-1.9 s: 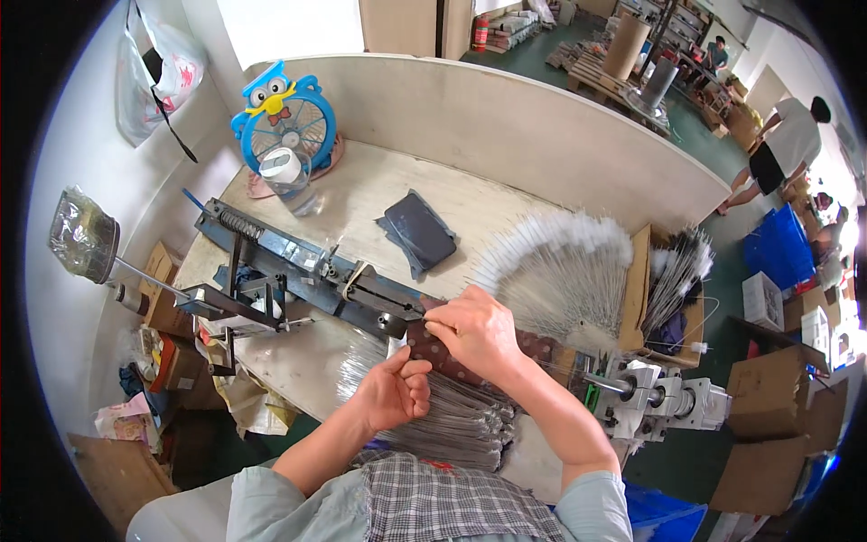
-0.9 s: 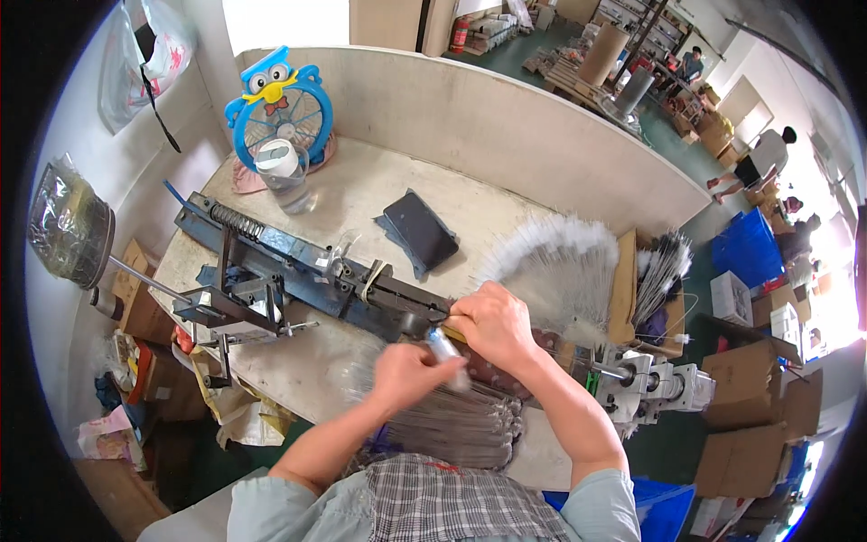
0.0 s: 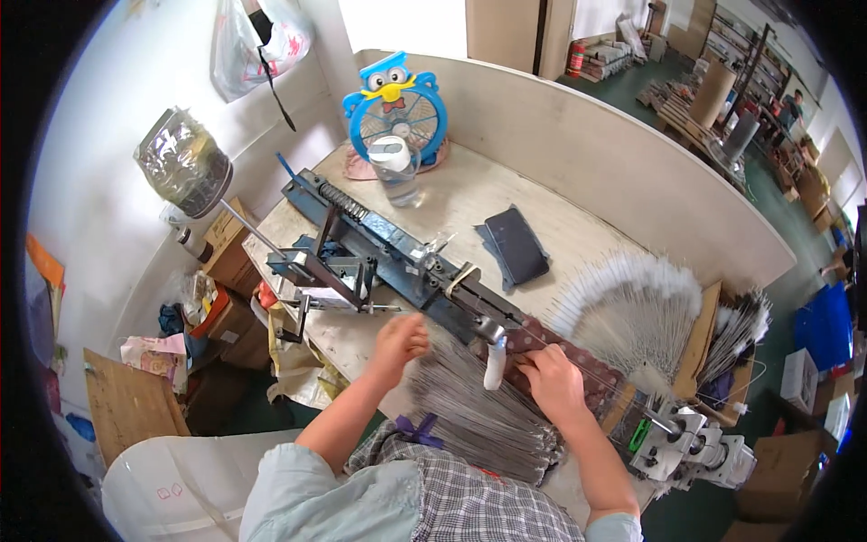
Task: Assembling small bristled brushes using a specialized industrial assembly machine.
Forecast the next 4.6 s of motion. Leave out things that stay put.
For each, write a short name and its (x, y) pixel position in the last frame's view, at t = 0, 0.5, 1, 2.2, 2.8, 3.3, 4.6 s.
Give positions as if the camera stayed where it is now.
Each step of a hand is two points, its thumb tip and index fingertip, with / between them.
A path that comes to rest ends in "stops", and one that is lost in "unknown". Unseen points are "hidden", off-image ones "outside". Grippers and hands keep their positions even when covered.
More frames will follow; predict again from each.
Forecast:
yellow brass bristle clip: (531, 371) (535, 386) (580, 372) (540, 347) (527, 331) (535, 335) (525, 348)
white bristle tuft: hidden hidden (579, 356) (540, 330) (548, 337) (541, 337) (575, 352)
left hand: (414, 318)/(418, 321) (376, 311)/(382, 317) (554, 364)/(558, 370) (503, 327)/(528, 333) (524, 344)/(530, 337) (523, 344)/(530, 340) (501, 348)/(515, 346)
right hand: (525, 368)/(530, 357) (547, 394)/(549, 378) (590, 380)/(592, 367) (530, 349)/(544, 329) (541, 358)/(545, 338) (544, 355)/(551, 336) (569, 390)/(575, 378)

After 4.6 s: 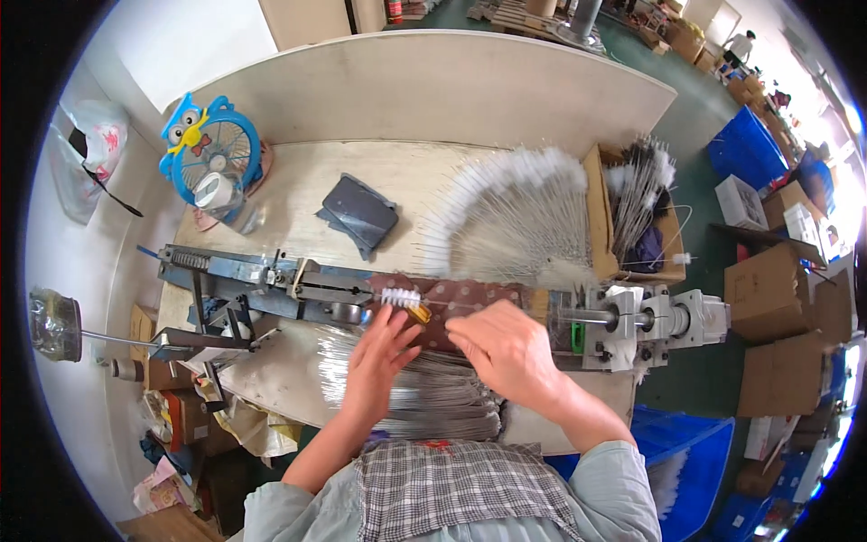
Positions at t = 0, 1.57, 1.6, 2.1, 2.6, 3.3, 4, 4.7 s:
white-wrapped clamp lever: (366, 318) (366, 318) (366, 318) (366, 318) (352, 337) (388, 342) (327, 389) (327, 389)
metal brush stem wire: hidden (557, 277) (554, 275) (485, 243) (513, 317) (505, 317) (473, 333) (435, 351)
left hand: (375, 324)/(397, 313) (350, 349)/(377, 374) (375, 358)/(396, 384) (494, 284)/(492, 278) (359, 331)/(391, 350) (398, 324)/(404, 325) (210, 188)/(226, 198) (310, 137)/(324, 147)
right hand: (458, 338)/(458, 322) (602, 327)/(593, 313) (622, 306)/(614, 292) (552, 291)/(551, 285) (399, 313)/(403, 305) (402, 298)/(400, 290) (375, 368)/(367, 364) (259, 407)/(252, 427)

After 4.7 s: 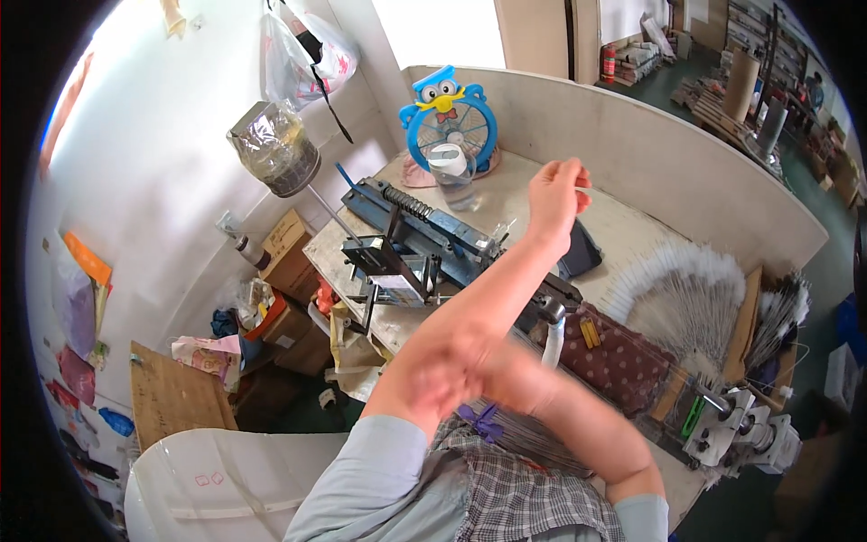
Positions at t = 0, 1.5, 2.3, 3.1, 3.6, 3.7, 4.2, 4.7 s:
left hand: (576, 160)/(582, 173) (620, 135)/(625, 151) (629, 153)/(630, 167) (668, 205)/(666, 225) (673, 220)/(668, 238) (672, 220)/(668, 238) (673, 221)/(669, 239) (465, 326)/(470, 336)
right hand: (457, 340)/(422, 357) (528, 408)/(493, 420) (454, 491)/(505, 468) (454, 485)/(488, 471) (472, 407)/(464, 402) (471, 407)/(462, 408) (478, 401)/(476, 395) (590, 383)/(593, 378)

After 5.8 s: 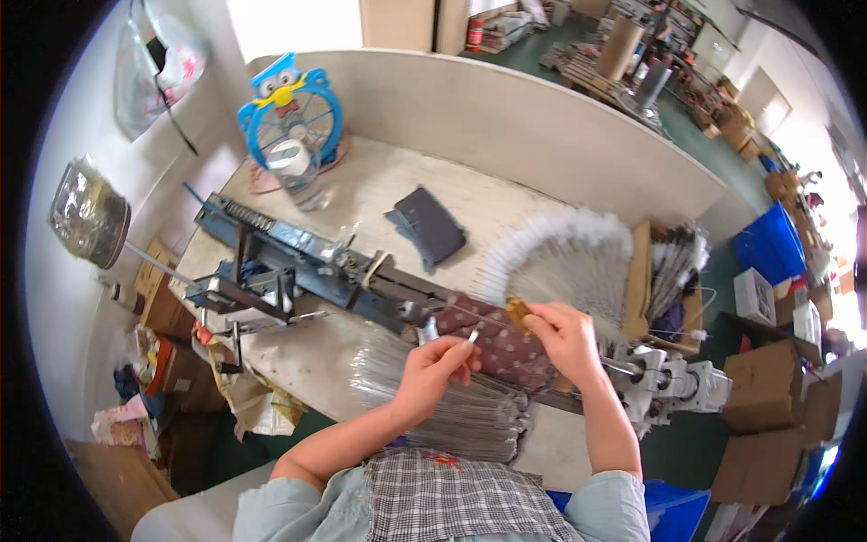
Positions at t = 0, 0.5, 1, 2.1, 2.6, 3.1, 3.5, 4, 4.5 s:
yellow brass bristle clip: (518, 314) (525, 336) (475, 321) (459, 309) (464, 309) (466, 308) (467, 307) (468, 323) (454, 328)
white bristle tuft: (473, 336) (485, 313) (461, 310) (460, 315) (465, 314) (466, 314) (467, 313) (487, 315) (487, 315)
left hand: (466, 346)/(474, 354) (475, 324)/(484, 326) (457, 320)/(470, 329) (457, 322)/(461, 315) (450, 320)/(461, 316) (462, 320)/(465, 315) (463, 319)/(465, 314) (418, 309)/(464, 313) (224, 344)/(239, 344)
right hand: (531, 321)/(529, 306) (530, 344)/(530, 331) (480, 310)/(477, 311) (475, 332)/(475, 312) (476, 329)/(476, 309) (481, 331)/(480, 313) (480, 329)/(483, 312) (505, 343)/(509, 332) (498, 396)/(499, 392)

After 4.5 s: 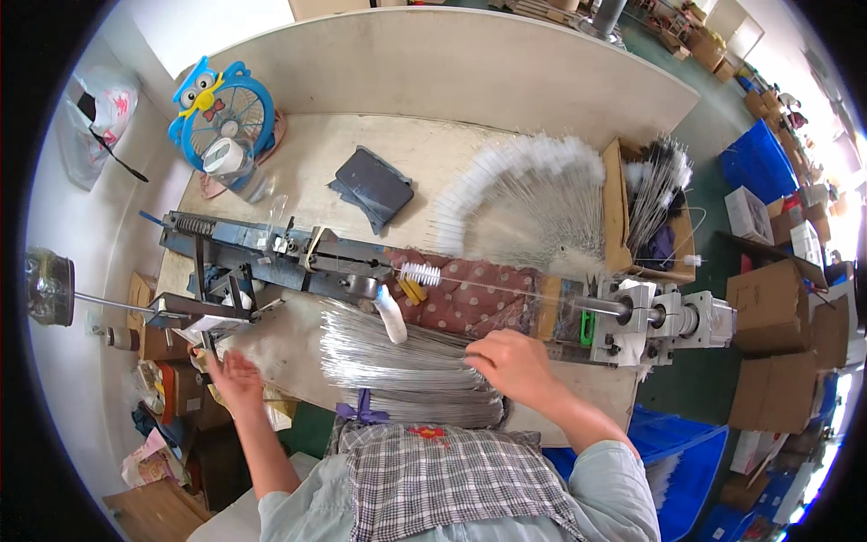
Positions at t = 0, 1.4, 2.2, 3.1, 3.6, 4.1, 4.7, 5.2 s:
yellow brass bristle clip: (413, 290) (413, 290) (413, 290) (413, 290) (416, 305) (448, 280) (478, 287) (423, 261)
metal brush stem wire: hidden (601, 218) (504, 282) (527, 297) stops
white bristle tuft: hidden hidden hidden hidden hidden (360, 311) (468, 274) (407, 270)
left hand: (208, 355)/(224, 351) (423, 342)/(437, 363) (424, 313)/(439, 341) (417, 314)/(414, 309) (267, 314)/(278, 318) (365, 322)/(372, 327) (463, 286)/(471, 287) (411, 277)/(422, 282)
right hand: (472, 355)/(474, 351) (647, 280)/(643, 266) (441, 284)/(445, 277) (445, 315)/(438, 309) (422, 310)/(431, 300) (468, 285)/(463, 270) (490, 289)/(486, 274) (429, 268)/(432, 261)

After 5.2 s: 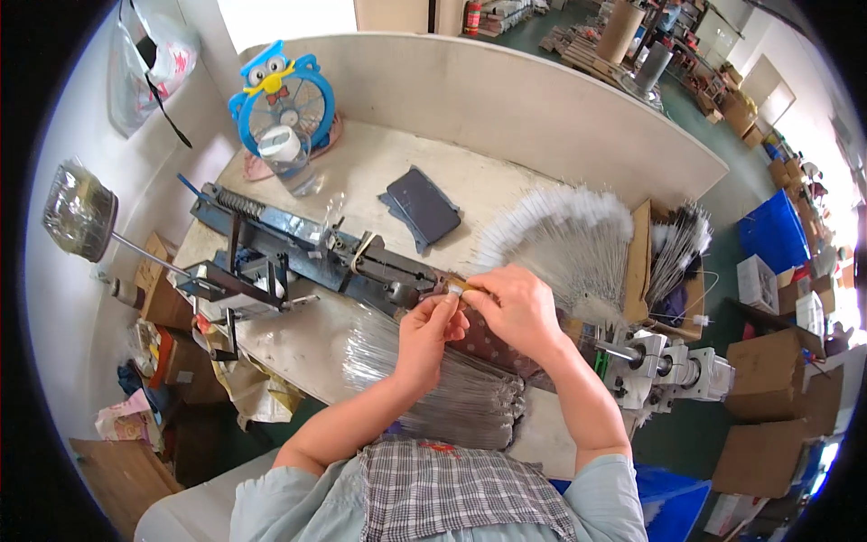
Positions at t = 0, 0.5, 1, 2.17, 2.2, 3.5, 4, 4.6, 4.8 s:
yellow brass bristle clip: (465, 286) (460, 298) (457, 291) (454, 290) (455, 289) (455, 306) stops
white-wrapped clamp lever: (424, 331) (424, 331) (424, 331) (424, 331) (424, 331) (424, 331) (424, 331) (359, 306) (364, 304)
metal brush stem wire: hidden hidden hidden hidden hidden hidden hidden (510, 366) (628, 273)
white bristle tuft: (454, 291) (445, 286) (462, 296) (450, 295) (451, 294) (486, 303) stops
black feeder crank handle: (225, 355) (225, 355) (225, 355) (225, 355) (225, 355) (207, 329) (233, 356) stops
left hand: (450, 299)/(458, 305) (427, 294)/(451, 293) (451, 301)/(453, 296) (449, 300)/(454, 293) (448, 300)/(454, 294) (197, 333)/(207, 333) (334, 333)/(347, 326) (352, 284)/(385, 314) (428, 340)/(445, 372)
right hand: (471, 293)/(474, 287) (455, 304)/(461, 280) (478, 313)/(479, 299) (473, 310)/(475, 292) (473, 310)/(475, 292) (512, 382)/(513, 381) (527, 375)/(526, 370) (557, 374)/(552, 358) (654, 324)/(653, 308)

